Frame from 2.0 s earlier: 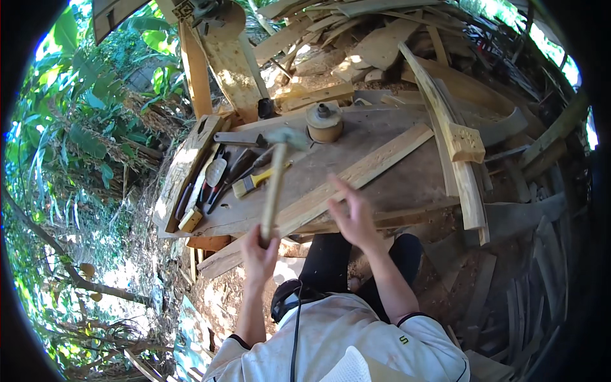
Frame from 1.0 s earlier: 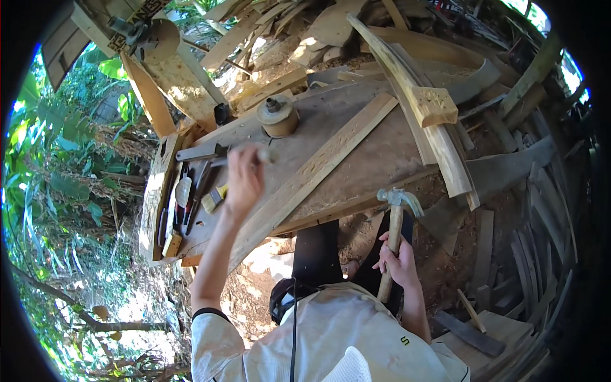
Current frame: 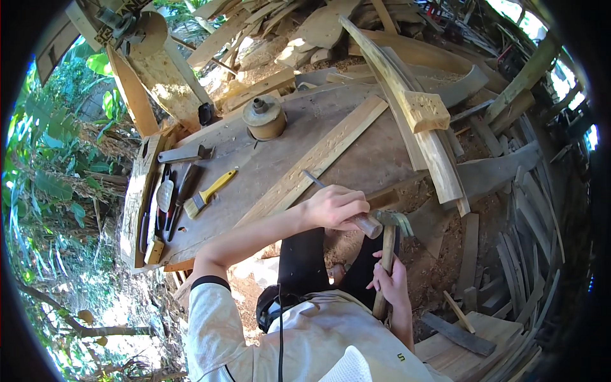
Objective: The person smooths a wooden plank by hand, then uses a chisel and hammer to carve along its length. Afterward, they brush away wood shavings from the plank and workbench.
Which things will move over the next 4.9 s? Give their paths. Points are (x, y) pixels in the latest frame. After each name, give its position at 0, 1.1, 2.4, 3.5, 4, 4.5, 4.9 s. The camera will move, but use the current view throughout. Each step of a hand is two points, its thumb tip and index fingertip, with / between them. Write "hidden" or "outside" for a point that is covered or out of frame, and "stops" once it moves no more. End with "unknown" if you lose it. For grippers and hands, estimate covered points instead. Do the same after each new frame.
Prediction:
claw hammer with wooden handle: (388, 256) (391, 253) (384, 259) (407, 281) (389, 266) (375, 246) (385, 274)
chisel with pale wooden handle: (346, 204) (338, 200) (320, 183) (307, 179) (301, 174) stops
left hand: (363, 229)/(368, 209) (372, 223)/(361, 214) (347, 197)/(337, 190) (334, 192)/(328, 183) (327, 185)/(319, 179) stops
right hand: (377, 265)/(376, 257) (379, 267)/(378, 254) (375, 272)/(374, 259) (382, 295)/(382, 269) (363, 276)/(372, 254) (354, 267)/(358, 254) (349, 257)/(351, 254)

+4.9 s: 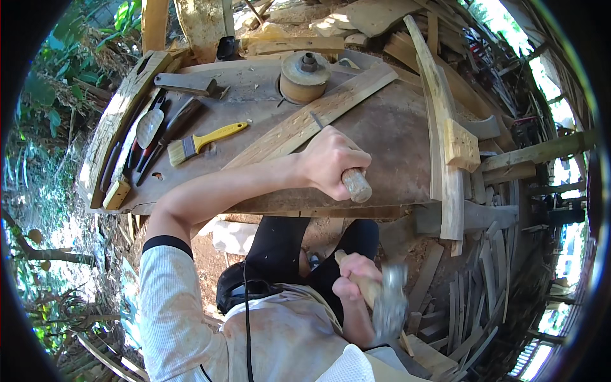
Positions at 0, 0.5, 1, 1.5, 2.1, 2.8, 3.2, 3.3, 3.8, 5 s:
claw hammer with wooden handle: (376, 291) (377, 290) (368, 275) (363, 262) (365, 262) (372, 271) (372, 269) (371, 268) (334, 260) (355, 277)
chisel with pale wooden handle: (341, 161) (341, 167) (338, 161) (309, 81) (327, 136) (341, 178) (340, 176) (340, 174) (342, 164) (344, 166)
left hand: (352, 181)/(345, 170) (351, 188)/(347, 177) (350, 183)/(345, 173) (332, 92)/(314, 89) (349, 147)/(335, 140) (342, 205)/(344, 192) (343, 203)/(344, 192) (344, 201)/(345, 189) (350, 186)/(349, 175) (349, 187)/(347, 177)
right hand: (345, 263)/(345, 260) (345, 273)/(346, 262) (342, 272)/(342, 269) (354, 273)/(343, 271) (358, 275)/(345, 272) (363, 284)/(355, 271) (362, 281)/(354, 269) (360, 282)/(352, 269) (326, 276)/(337, 269) (337, 262)/(337, 256)

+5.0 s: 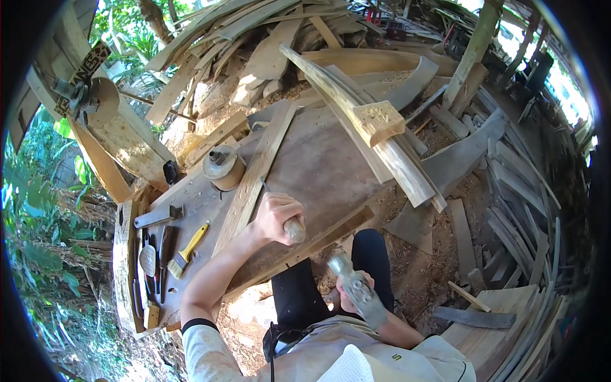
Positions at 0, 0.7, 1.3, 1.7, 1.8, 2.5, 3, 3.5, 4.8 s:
claw hammer with wooden handle: (356, 288) (362, 269) (366, 267) (361, 270) (359, 271) (363, 260) (364, 279) (371, 290) (338, 258)
chisel with pale wooden handle: (283, 214) (233, 167) (236, 159) (248, 155) (259, 158) (289, 190) (291, 197) (288, 196) (285, 194)
left hand: (298, 226)/(290, 220) (260, 170)/(253, 173) (254, 158)/(249, 160) (267, 155)/(259, 156) (277, 163)/(268, 160) (305, 203)/(298, 197) (304, 212)/(300, 204) (302, 204)/(294, 201) (303, 202)/(294, 198)
right hand: (332, 285)/(331, 281) (358, 283)/(354, 284) (362, 282)/(357, 288) (357, 286)/(353, 286) (357, 286)/(352, 286) (361, 280)/(352, 273) (342, 293)/(346, 290) (339, 283)/(343, 277) (328, 262)/(324, 260)

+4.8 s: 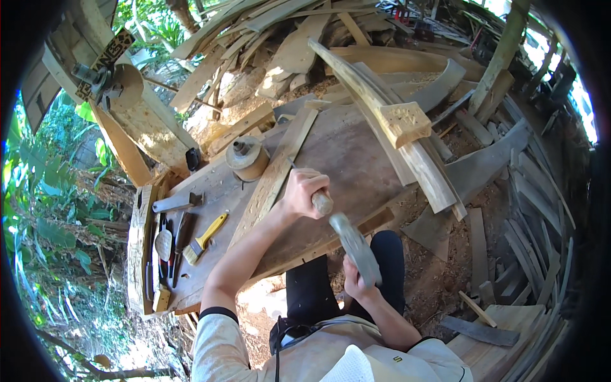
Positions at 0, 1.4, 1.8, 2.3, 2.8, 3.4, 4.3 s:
claw hammer with wooden handle: (356, 258) (376, 275) (381, 269) (393, 272) (393, 263) (401, 267) (412, 263)
chisel with pale wooden handle: (309, 189) (233, 151) (251, 208) (269, 194) (279, 190) (239, 250) (216, 195)
long flat wooden plank: (259, 202) (259, 202) (255, 221) (259, 213) (256, 218) (254, 221) (246, 222)
left hand: (327, 199)/(318, 194) (256, 153)/(253, 155) (281, 205)/(281, 183) (295, 192)/(295, 167) (318, 188)/(303, 161) (263, 240)/(254, 212) (239, 188)/(226, 190)
right hand: (345, 261)/(342, 259) (374, 282)/(366, 287) (381, 279)/(371, 285) (393, 281)/(381, 286) (396, 268)/(384, 274) (404, 270)/(392, 276) (412, 268)/(400, 274)

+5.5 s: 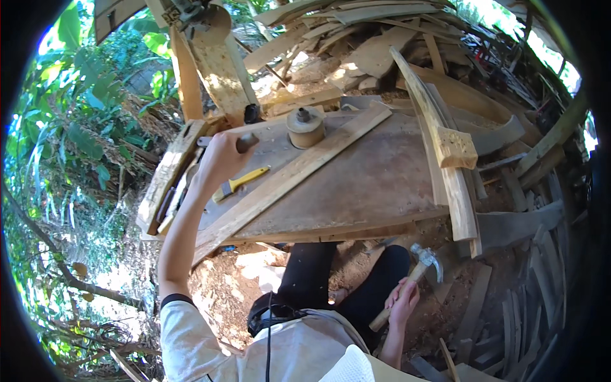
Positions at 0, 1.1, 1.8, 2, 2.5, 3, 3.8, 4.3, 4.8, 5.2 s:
claw hammer with wooden handle: (413, 277) (399, 278) (379, 258) (373, 283) (371, 258) (382, 276) (380, 269) (361, 257) (379, 278) (392, 286)
chisel with pale wooden handle: (227, 155) (334, 180) (340, 179) (339, 181) (334, 182) (337, 185) (334, 184) (329, 183) (333, 185) (336, 171)
left hand: (250, 150)/(240, 152) (355, 188)/(345, 187) (351, 191)/(345, 186) (351, 194)/(347, 188) (351, 198)/(346, 192) (351, 201)/(349, 194) (351, 196)/(346, 192) (349, 192)/(342, 189) (350, 192)/(339, 191) (357, 171)/(348, 173)
right hand: (411, 280)/(399, 282) (395, 284)/(386, 285) (363, 270)/(366, 268) (358, 274)/(360, 276) (356, 266)/(358, 267) (364, 270)/(364, 266) (361, 261)/(361, 256) (352, 262)/(353, 265) (366, 278)/(364, 279) (385, 288)/(379, 289)

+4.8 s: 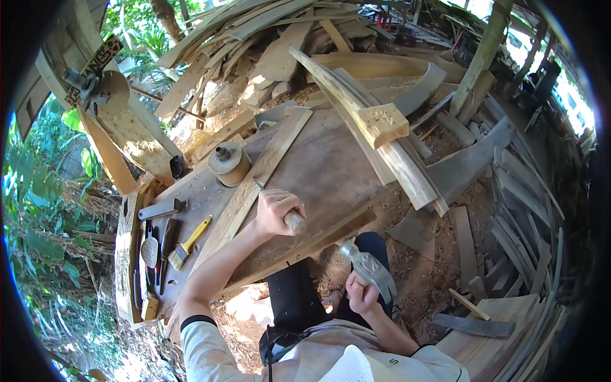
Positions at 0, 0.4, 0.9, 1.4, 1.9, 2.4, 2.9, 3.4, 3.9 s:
claw hammer with wooden handle: (364, 275) (380, 275) (386, 273) (387, 271) (379, 274) stops
chisel with pale wooden handle: (282, 209) (280, 195) (228, 140) (235, 203) (236, 214) (237, 220) (233, 222) (230, 221) (220, 208)
left hand: (301, 209)/(290, 212) (300, 187)/(292, 193) (245, 139)/(246, 144) (262, 195)/(252, 185) (257, 205)/(253, 183) (253, 211)/(251, 195) (254, 211)/(250, 195) (249, 208)/(243, 195) (235, 197)/(229, 193)
right hand: (351, 281)/(350, 282) (374, 281)/(369, 283) stops

